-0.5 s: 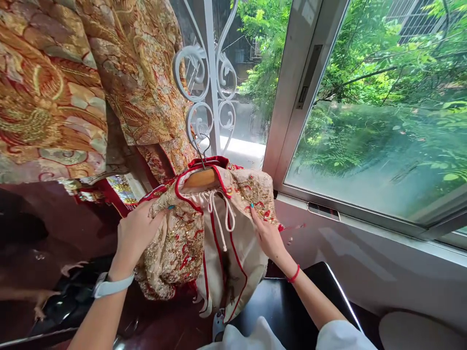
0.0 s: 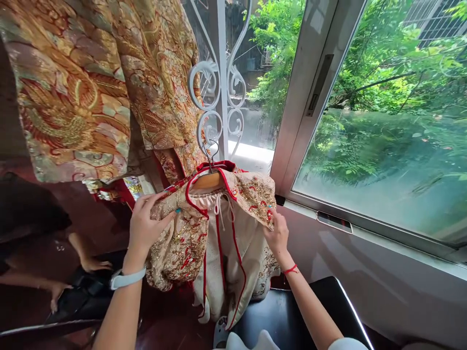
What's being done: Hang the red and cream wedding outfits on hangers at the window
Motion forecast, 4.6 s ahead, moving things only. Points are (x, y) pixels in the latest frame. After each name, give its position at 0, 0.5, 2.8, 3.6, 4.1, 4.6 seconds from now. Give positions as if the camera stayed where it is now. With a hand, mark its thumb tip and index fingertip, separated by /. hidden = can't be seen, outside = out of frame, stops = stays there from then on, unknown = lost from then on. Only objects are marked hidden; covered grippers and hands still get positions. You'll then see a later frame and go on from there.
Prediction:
left hand: (172, 209)/(166, 196) (142, 206)/(140, 213) unknown
right hand: (267, 226)/(267, 207) (268, 229)/(257, 213) (236, 258)/(236, 257) (240, 238)/(239, 243) (231, 232)/(231, 233) (260, 251)/(266, 242)

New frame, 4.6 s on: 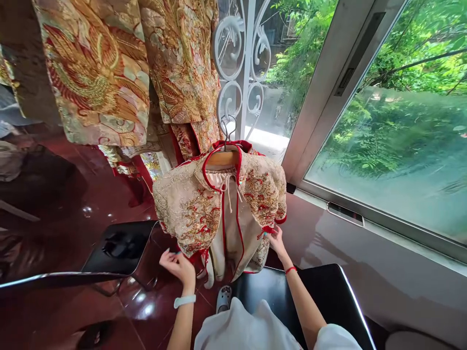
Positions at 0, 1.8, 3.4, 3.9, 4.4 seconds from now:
left hand: (184, 249)/(176, 247) (231, 271)/(231, 271) (239, 266)/(235, 274) (239, 268)/(234, 277) (235, 263)/(232, 266)
right hand: (268, 233)/(273, 226) (252, 258)/(257, 268) (240, 268)/(241, 271) (237, 266)/(239, 269) (234, 264)/(236, 268)

